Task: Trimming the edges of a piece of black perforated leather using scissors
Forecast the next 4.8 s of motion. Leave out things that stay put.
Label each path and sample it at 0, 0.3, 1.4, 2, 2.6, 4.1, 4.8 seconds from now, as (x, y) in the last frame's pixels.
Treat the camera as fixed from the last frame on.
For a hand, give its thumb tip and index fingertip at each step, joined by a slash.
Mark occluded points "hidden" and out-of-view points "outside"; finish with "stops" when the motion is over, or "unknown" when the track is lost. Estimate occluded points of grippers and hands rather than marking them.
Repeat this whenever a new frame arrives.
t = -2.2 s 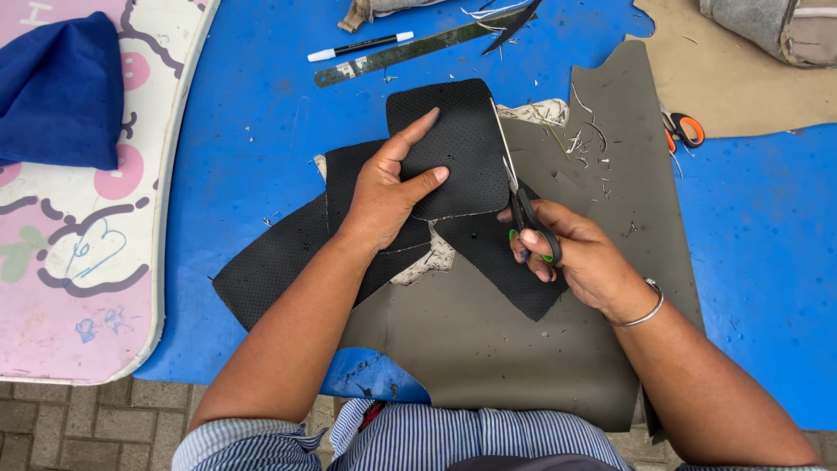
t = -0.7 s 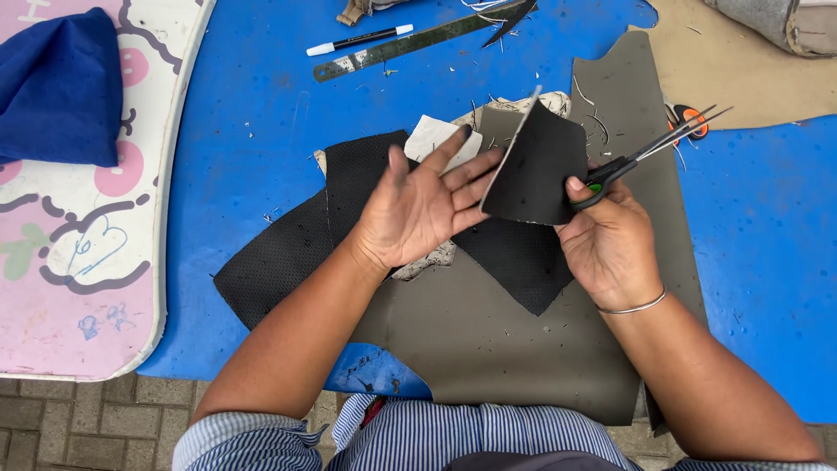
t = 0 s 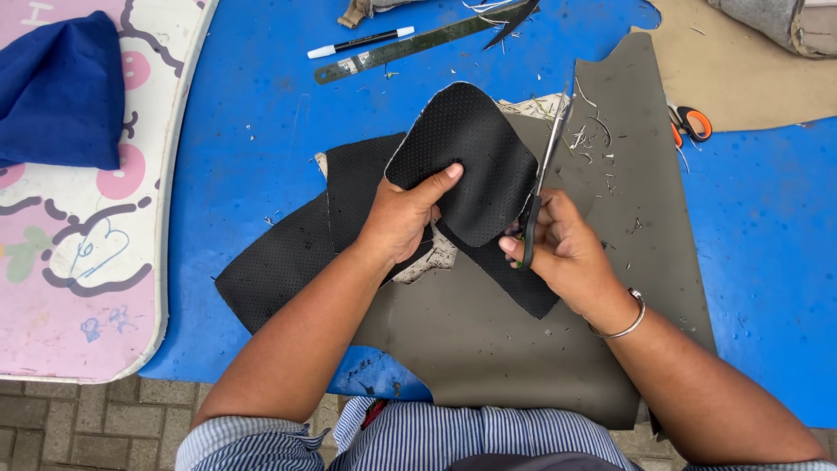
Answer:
black perforated leather patch with rounded corners: (468, 157) (439, 143) (455, 167) (460, 192) (488, 221) (441, 186) (481, 192)
scissors with black and green handles: (538, 186) (526, 188) (521, 189) (531, 180) (619, 155) (517, 197) (604, 164)
left hand: (467, 165)/(451, 140) (438, 152)/(430, 134) (460, 172)/(437, 142) (465, 195)/(451, 157) (432, 158)/(470, 174) (427, 155)/(420, 142) (476, 212)/(492, 188)
right hand: (504, 243)/(521, 206) (529, 232)/(517, 208) (521, 234)/(516, 216) (529, 225)/(525, 205) (555, 195)/(574, 166) (518, 244)/(514, 220) (543, 205)/(572, 170)

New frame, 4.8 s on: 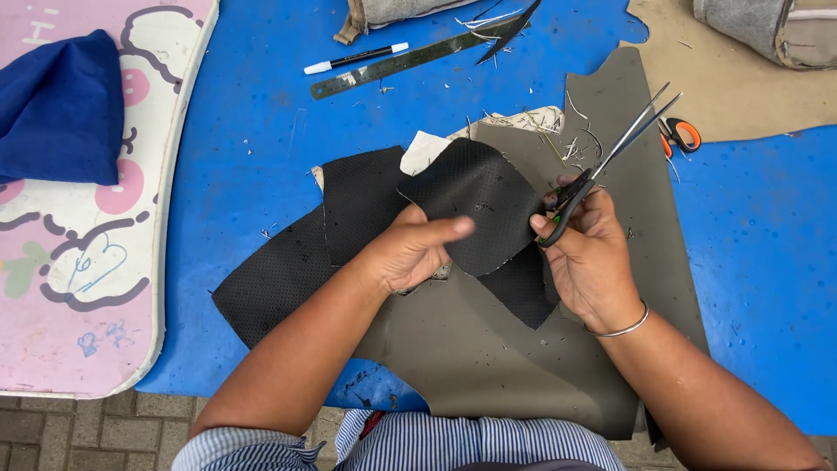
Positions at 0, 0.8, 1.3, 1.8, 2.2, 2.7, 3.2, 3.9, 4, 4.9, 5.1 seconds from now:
black perforated leather patch with rounded corners: (473, 204) (408, 147) (420, 158) (442, 175) (455, 188) (460, 200) (472, 247) (457, 175) (429, 157) (439, 164) (444, 171)
scissors with black and green handles: (592, 177) (505, 209) (505, 209) (514, 204) (518, 200) (528, 194) (595, 169) (567, 166) (535, 184) (516, 197) (523, 193)
left hand: (468, 224)/(484, 201) (423, 173)/(405, 144) (429, 185)/(411, 153) (447, 202)/(435, 171) (454, 209)/(442, 176) (455, 222)/(447, 187) (464, 258)/(470, 231) (429, 181)/(417, 154) (408, 165)/(391, 139) (410, 168)/(398, 141) (412, 170)/(403, 142)
right hand: (534, 217)/(562, 182) (510, 262)/(504, 230) (514, 259)/(506, 230) (521, 255)/(515, 230) (523, 249)/(516, 229) (530, 242)/(522, 222) (545, 219)/(555, 179) (540, 225)/(551, 181) (530, 236)/(532, 198) (521, 248)/(518, 223) (524, 240)/(518, 217)

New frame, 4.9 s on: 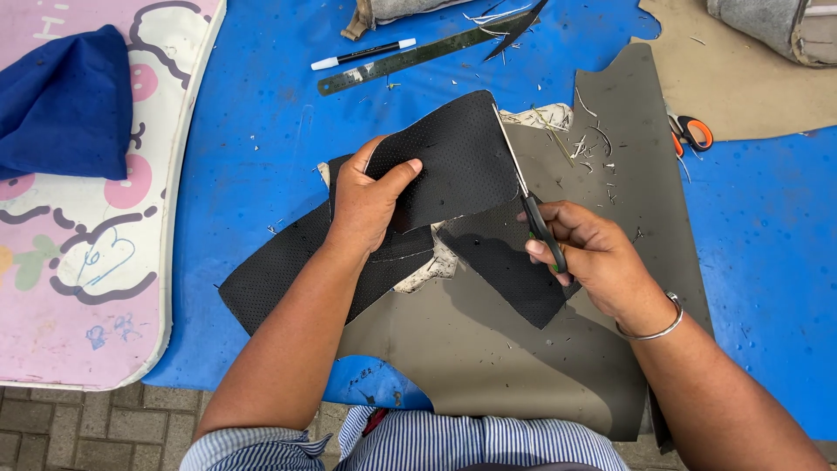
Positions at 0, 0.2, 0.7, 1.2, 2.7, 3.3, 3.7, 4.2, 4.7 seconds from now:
black perforated leather patch with rounded corners: (447, 161) (452, 168) (463, 183) (494, 182) (450, 165) (466, 184) (472, 199) (482, 260) (456, 177)
scissors with black and green handles: (526, 195) (532, 192) (552, 176) (607, 170) (522, 197) (529, 193) (534, 190) (590, 174) (565, 171)
left hand: (418, 165)/(407, 137) (421, 166)/(411, 138) (433, 180)/(430, 153) (421, 181)/(485, 163) (452, 189)/(436, 155) (461, 206)/(453, 167) (467, 217)/(463, 182) (471, 228)/(491, 206) (439, 174)/(429, 151)
right hand: (530, 247)/(526, 221) (532, 238)/(527, 216) (539, 228)/(542, 201) (545, 213)/(570, 172) (525, 249)/(521, 225) (531, 243)/(526, 218) (536, 241)/(533, 219) (542, 226)/(562, 182) (543, 228)/(552, 183)

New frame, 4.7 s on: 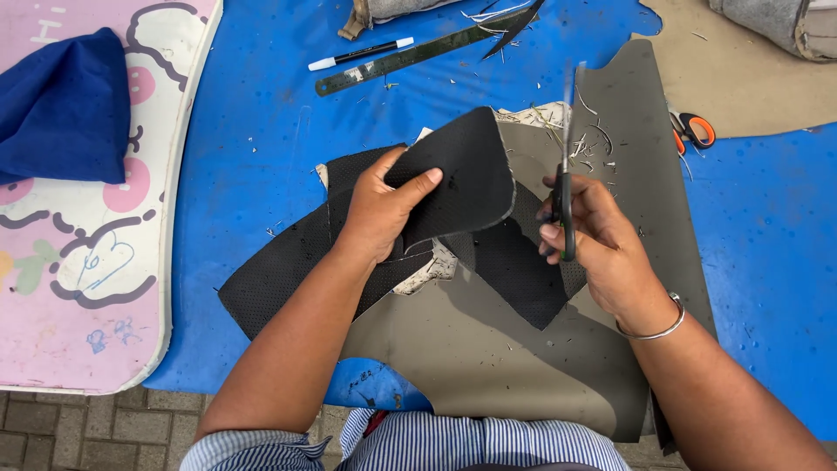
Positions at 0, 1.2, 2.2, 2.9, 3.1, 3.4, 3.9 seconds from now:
black perforated leather patch with rounded corners: (455, 177) (454, 183) (469, 217) (478, 181) (438, 150) (422, 147) (431, 154)
scissors with black and green handles: (565, 170) (523, 195) (569, 169) (584, 179) (523, 189) (502, 207) (506, 209)
left hand: (438, 174)/(427, 151) (433, 170)/(426, 156) (454, 204)/(455, 188) (484, 220)/(484, 184) (447, 185)/(428, 146) (427, 166)/(406, 136) (437, 166)/(419, 139)
right hand: (543, 228)/(552, 182) (527, 246)/(523, 223) (542, 223)/(547, 190) (531, 229)/(551, 192) (523, 240)/(521, 213) (513, 258)/(501, 234) (510, 261)/(501, 238)

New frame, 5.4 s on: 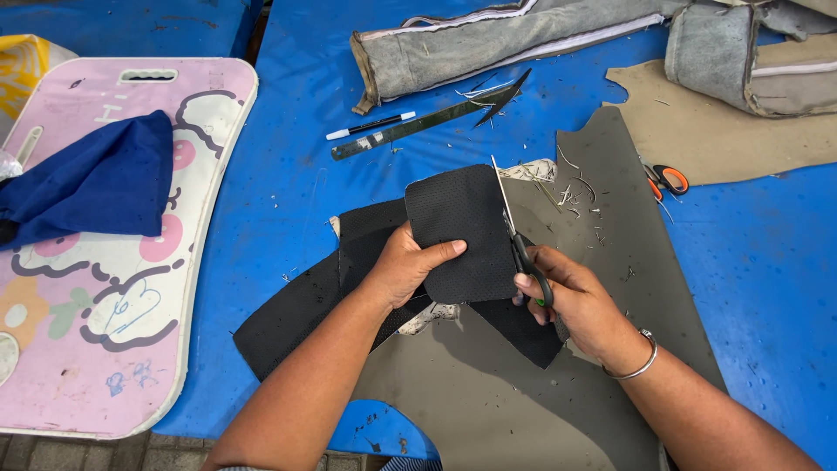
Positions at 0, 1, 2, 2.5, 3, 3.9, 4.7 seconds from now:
black perforated leather patch with rounded corners: (462, 233) (468, 274) (423, 198) (426, 205) (439, 220) (475, 290) (426, 201)
scissors with black and green handles: (514, 234) (560, 222) (513, 234) (504, 248) (510, 245) (552, 224) (503, 250)
left hand: (465, 247)/(456, 221) (464, 284)/(464, 255) (406, 199)/(390, 183) (407, 204)/(395, 193) (422, 214)/(414, 204) (462, 267)/(465, 251) (426, 226)/(408, 197)
right hand: (517, 279)/(511, 266) (520, 270)/(532, 223) (517, 280)/(514, 256) (512, 296)/(507, 272) (516, 291)/(513, 268) (525, 278)/(535, 226) (510, 297)/(506, 273)

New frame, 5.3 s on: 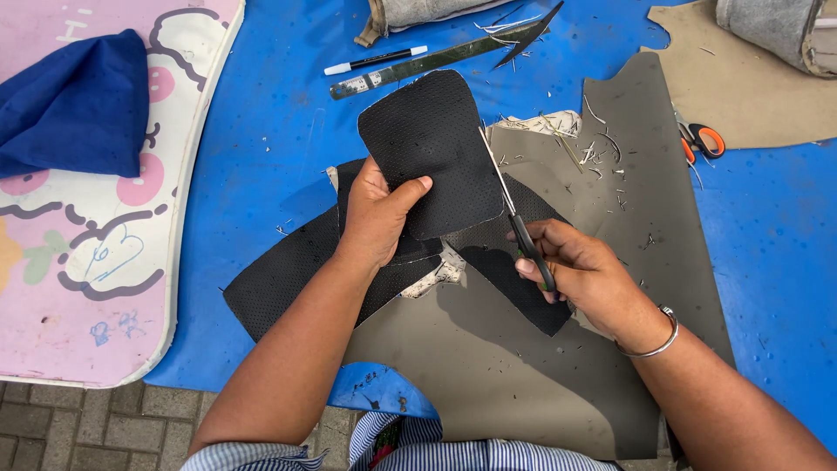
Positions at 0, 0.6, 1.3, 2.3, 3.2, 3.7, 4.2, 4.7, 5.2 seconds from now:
black perforated leather patch with rounded corners: (432, 153) (459, 178) (469, 195) (509, 207) (438, 149) (451, 158) (473, 191) (506, 199) (433, 141)
scissors with black and green handles: (513, 213) (526, 204) (535, 197) (637, 172) (527, 200) (530, 196) (554, 183) (614, 177) (524, 204)
left hand: (430, 176)/(412, 145) (451, 201)/(442, 172) (458, 217)/(457, 185) (422, 176)/(485, 184) (417, 159)/(405, 144) (432, 171)/(422, 154) (447, 190)/(442, 178) (402, 165)/(478, 174) (435, 176)/(412, 143)
right hand: (518, 264)/(511, 242) (527, 255)/(521, 233) (534, 245)/(526, 228) (573, 210)/(600, 179) (530, 251)/(524, 229) (529, 249)/(525, 224) (543, 234)/(544, 209) (556, 221)/(579, 186) (528, 256)/(521, 224)

